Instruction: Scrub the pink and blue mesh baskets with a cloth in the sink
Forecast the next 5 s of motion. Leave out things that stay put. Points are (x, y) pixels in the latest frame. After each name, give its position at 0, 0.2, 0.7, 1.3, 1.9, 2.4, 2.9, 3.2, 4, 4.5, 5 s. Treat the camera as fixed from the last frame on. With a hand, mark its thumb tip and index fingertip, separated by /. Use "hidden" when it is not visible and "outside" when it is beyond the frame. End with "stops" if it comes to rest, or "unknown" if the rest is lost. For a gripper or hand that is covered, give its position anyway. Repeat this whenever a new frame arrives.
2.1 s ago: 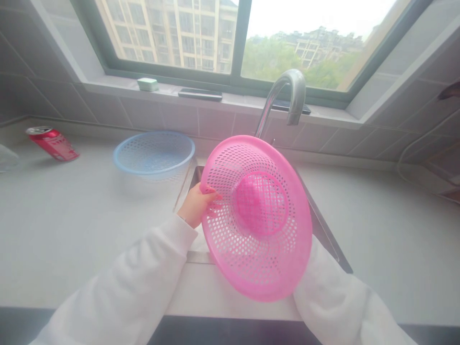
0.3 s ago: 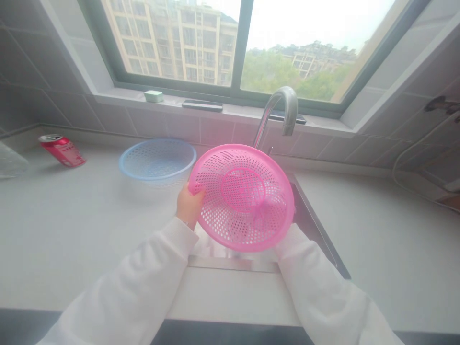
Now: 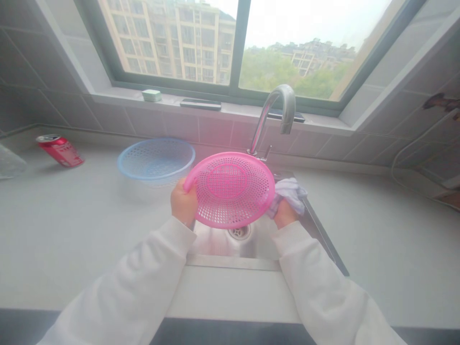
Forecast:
pink mesh basket: (229, 189) (229, 189) (239, 195) (252, 208) (245, 200) (255, 200) (249, 198) (260, 210) (246, 200) (250, 199) (248, 204)
light purple cloth: hidden hidden (249, 200) (230, 204) (250, 195) (235, 207) (254, 195) (259, 191) (254, 190) (234, 221) (256, 192)
left hand: (197, 182)/(197, 179) (197, 187)/(197, 173) (219, 202)/(214, 176) (227, 207)/(229, 187) (224, 204)/(225, 181) (234, 214)/(228, 181) (231, 210)/(228, 178) (237, 220)/(237, 186) (229, 207)/(225, 180) (230, 212)/(226, 183) (233, 212)/(230, 183)

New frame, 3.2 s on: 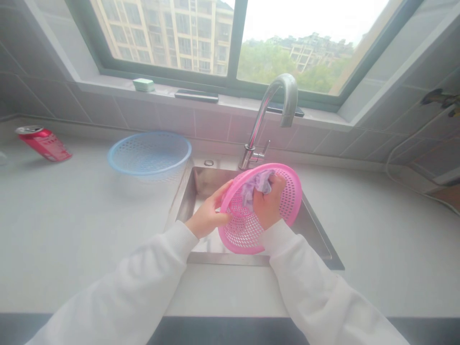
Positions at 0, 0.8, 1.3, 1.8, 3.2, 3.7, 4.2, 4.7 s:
pink mesh basket: (259, 206) (244, 196) (249, 195) (246, 201) (256, 198) (245, 198) (251, 202) (247, 203)
light purple cloth: (257, 187) (252, 186) (232, 217) (254, 188) (234, 216) (252, 192) (233, 221) (254, 188)
left hand: (235, 216)/(235, 182) (227, 203)/(223, 176) (228, 208)/(223, 179) (232, 208)/(228, 178) (229, 207)/(227, 179) (228, 205)/(225, 177) (229, 202)/(227, 181) (231, 207)/(227, 188)
right hand: (260, 185)/(261, 173) (257, 191)/(256, 182) (224, 213)/(216, 203) (263, 190)/(261, 183) (229, 213)/(223, 209) (260, 194)/(258, 187) (226, 216)/(218, 206) (261, 193)/(260, 186)

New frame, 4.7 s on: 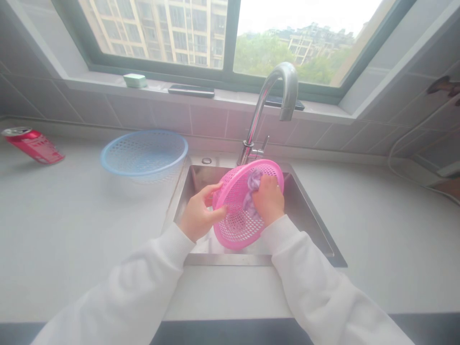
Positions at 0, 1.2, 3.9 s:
pink mesh basket: (247, 202) (253, 201) (229, 174)
light purple cloth: (254, 186) (262, 178) (272, 201)
left hand: (230, 206)/(226, 186) (234, 207)/(229, 183) (177, 171)/(165, 162)
right hand: (261, 191)/(259, 183) (263, 180)/(266, 174) (263, 193)/(265, 190)

